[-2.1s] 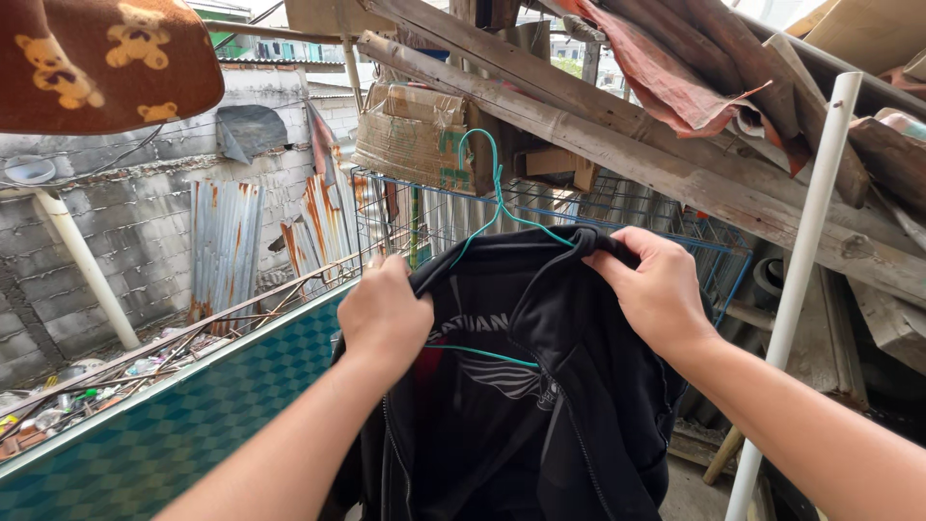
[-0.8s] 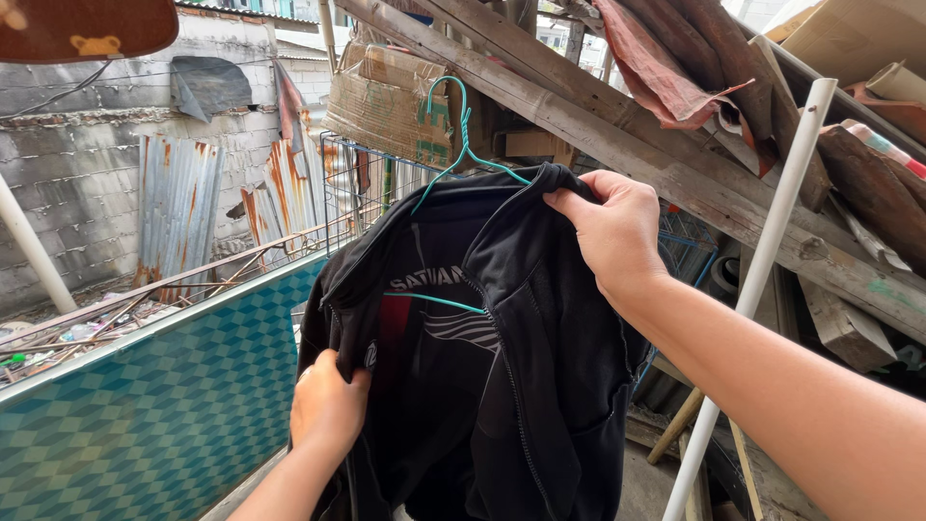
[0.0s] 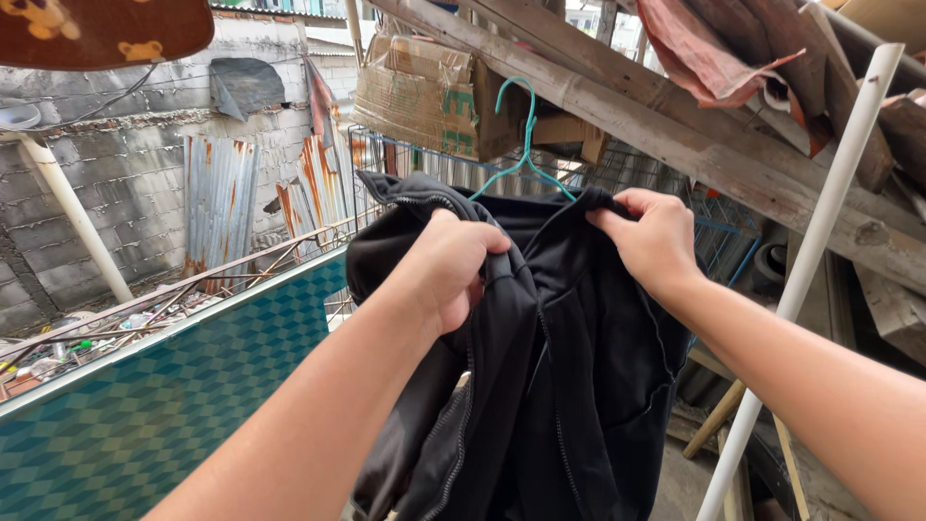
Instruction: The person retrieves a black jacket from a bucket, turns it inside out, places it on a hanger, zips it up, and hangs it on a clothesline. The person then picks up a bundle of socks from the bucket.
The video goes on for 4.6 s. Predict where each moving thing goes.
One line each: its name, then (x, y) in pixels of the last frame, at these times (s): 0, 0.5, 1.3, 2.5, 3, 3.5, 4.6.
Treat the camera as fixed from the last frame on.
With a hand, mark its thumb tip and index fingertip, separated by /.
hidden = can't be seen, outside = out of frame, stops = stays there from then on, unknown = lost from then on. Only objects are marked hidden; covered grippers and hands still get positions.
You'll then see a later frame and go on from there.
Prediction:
black zip-up jacket: (521, 355) (532, 445) (503, 481) (511, 459) (477, 448) (488, 429) (502, 439)
teal wire hanger: (525, 162) (482, 302) hidden hidden hidden hidden hidden
left hand: (503, 238)/(483, 222) (492, 323)/(493, 325) (499, 390)/(488, 391) (509, 323)/(515, 332) (427, 505)/(418, 517) (447, 508)/(444, 506) (453, 442)/(439, 429)
right hand: (593, 211)/(603, 207) (547, 332)/(555, 324) (563, 441)/(563, 449) (542, 442)/(530, 465) (536, 406)/(538, 411) (579, 325)/(587, 328) (534, 359)/(531, 365)

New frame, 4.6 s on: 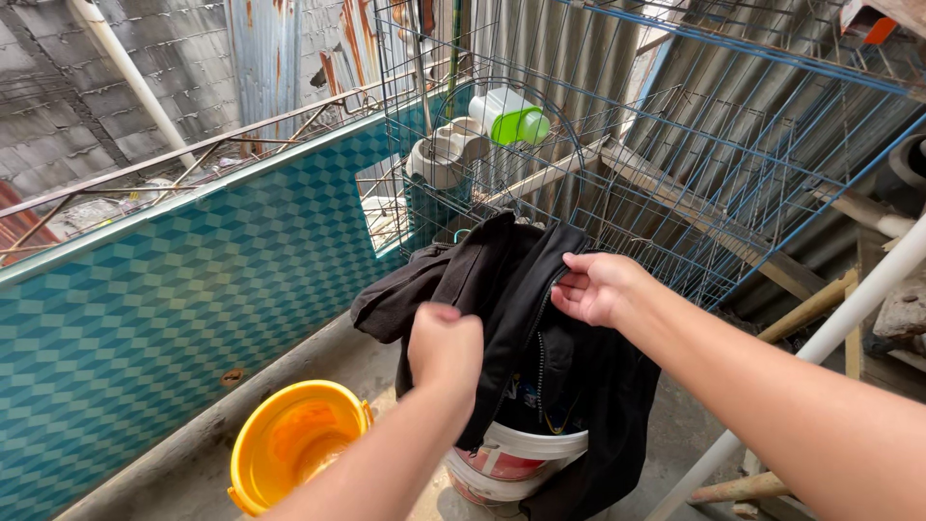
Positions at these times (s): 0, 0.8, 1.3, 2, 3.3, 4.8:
black zip-up jacket: (521, 333) (504, 314) (520, 310) (516, 312) (521, 298) (515, 300)
left hand: (466, 330)/(454, 317) (472, 352)/(478, 359) (498, 368)/(490, 361) (505, 369)/(485, 356) (518, 337)/(509, 330) (511, 344)/(495, 330)
right hand: (567, 255)/(563, 262) (582, 317)/(580, 337) (534, 377)/(535, 383) (534, 352)/(538, 359) (540, 322)/(541, 330) (543, 327)/(541, 333)

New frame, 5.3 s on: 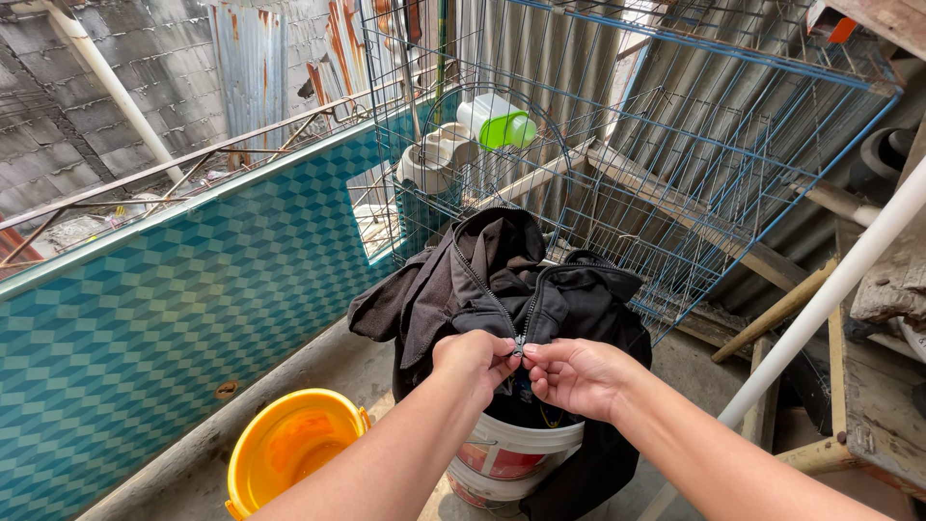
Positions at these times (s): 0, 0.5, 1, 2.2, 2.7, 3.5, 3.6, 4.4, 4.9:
black zip-up jacket: (506, 304) (479, 291) (498, 321) (531, 346) (555, 332) (549, 366) (542, 365) (539, 363) (534, 369)
left hand: (508, 343)/(503, 339) (502, 343)/(500, 338) (521, 372)/(521, 367) (504, 327)/(489, 319) (548, 359)/(504, 357) (545, 319)/(491, 332) (543, 277)/(490, 275) (539, 279)/(482, 272) (521, 285)/(503, 293)
right hand: (531, 350)/(529, 353) (519, 358)/(519, 330) (527, 292)/(525, 287) (511, 288)/(508, 286) (575, 241)/(574, 240) (533, 227)/(535, 223) (525, 229)/(531, 220) (514, 229)/(523, 222) (519, 240)/(520, 232)

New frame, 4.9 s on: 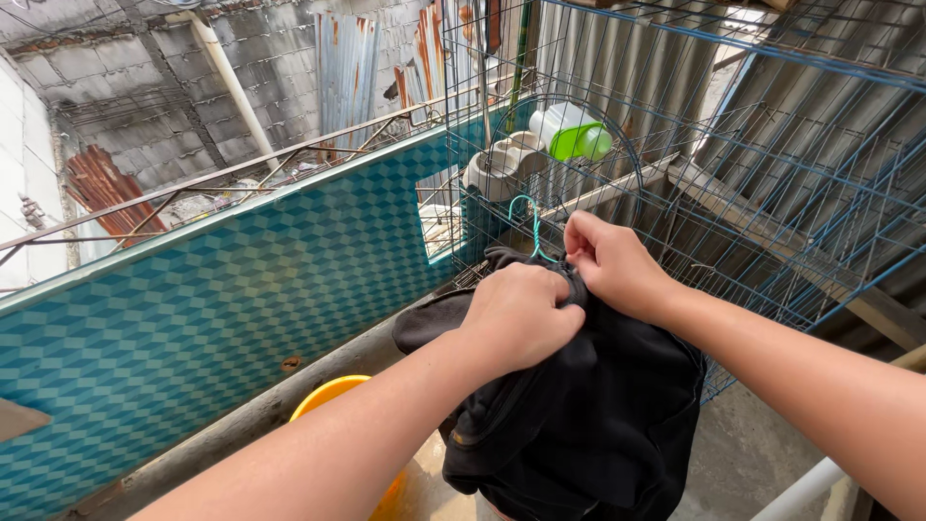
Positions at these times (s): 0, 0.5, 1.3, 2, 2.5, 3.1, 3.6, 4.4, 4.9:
black zip-up jacket: (579, 398) (589, 404) (573, 411) (552, 402) (548, 412) (552, 404) (568, 412) (568, 411) (576, 412)
left hand: (574, 312)/(554, 317) (576, 334)/(549, 331) (556, 332)/(535, 335) (506, 282)/(511, 275) (512, 288)/(495, 306) (522, 264)/(513, 261) (545, 351)/(512, 350) (529, 303)/(523, 315) (544, 339)/(518, 334)
right hand: (577, 262)/(579, 255) (571, 281)/(557, 279) (553, 296)/(555, 293) (555, 324)/(558, 321) (541, 349)/(545, 339) (545, 341)/(549, 332) (546, 307)/(549, 308) (545, 307)/(537, 304) (552, 315)/(546, 309)

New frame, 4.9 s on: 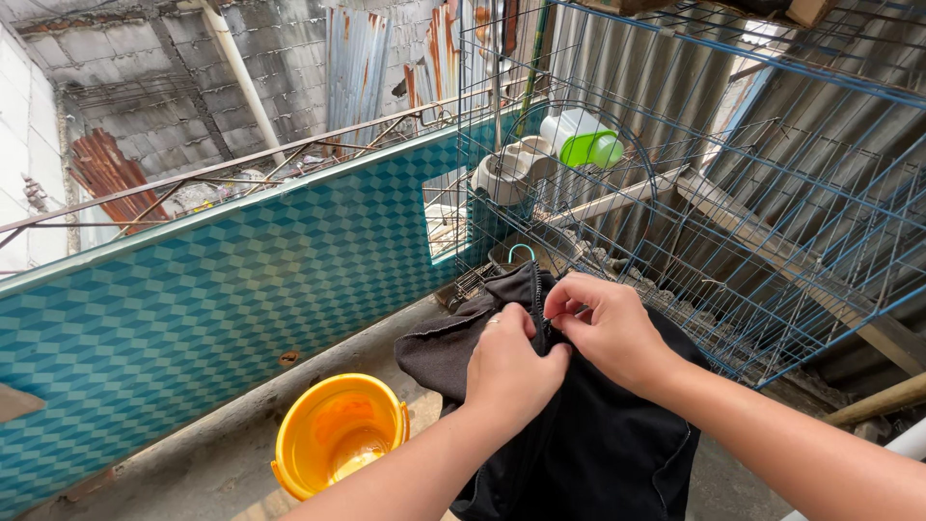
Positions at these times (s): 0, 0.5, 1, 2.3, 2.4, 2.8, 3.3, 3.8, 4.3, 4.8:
black zip-up jacket: (579, 420) (574, 412) (559, 415) (578, 422) (590, 416) (588, 413) (556, 376) (504, 238) (194, 95) (295, 94)
teal wire hanger: (531, 260) (530, 257) (535, 275) (525, 275) (531, 280) (534, 291) (562, 207) outside hidden hidden
left hand: (548, 343)/(521, 337) (546, 328)/(517, 307) (538, 322)/(520, 305) (555, 352)/(535, 351) (561, 360)/(542, 360) (559, 376)/(535, 375) (453, 297)/(438, 253) outside unknown
right hand: (558, 319)/(553, 313) (542, 288)/(541, 280) (555, 318)/(561, 314) (541, 298)/(548, 295) (547, 288)/(552, 285) (598, 325)/(598, 283) (622, 278)/(627, 283) (718, 46)/(705, 7) outside outside

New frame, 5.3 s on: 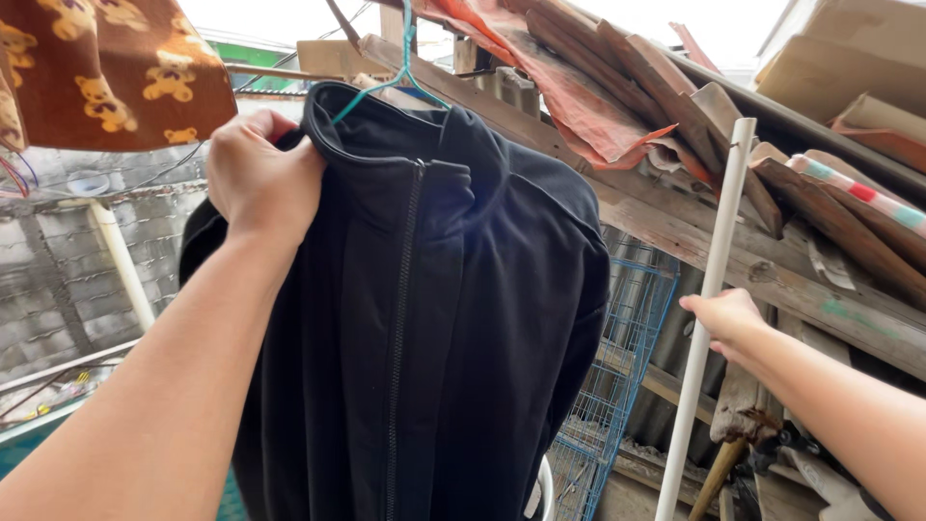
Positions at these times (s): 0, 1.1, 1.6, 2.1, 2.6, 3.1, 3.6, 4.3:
black zip-up jacket: (420, 318) (403, 342) (333, 329) (262, 251) (228, 174) (297, 70) outside outside
teal wire hanger: (405, 74) (431, 111) (333, 15) outside hidden hidden hidden hidden
long white plastic pole: (705, 321) (501, 318) (419, 289) (285, 230) (158, 175) (257, 135) (218, 80) (147, 54)
left hand: (340, 118)/(300, 145) (374, 159)/(333, 169) (262, 106)/(236, 86) (336, 394)/(309, 386) (224, 177)/(229, 244) outside (293, 231)/(247, 203) (191, 26)/(201, 71)
right hand: (683, 301)/(701, 308) (495, 389)/(492, 374) (404, 326)/(410, 308) (264, 175)/(276, 158) (217, 72)/(248, 38) (240, 166)/(256, 190) outside (188, 82)/(204, 66)

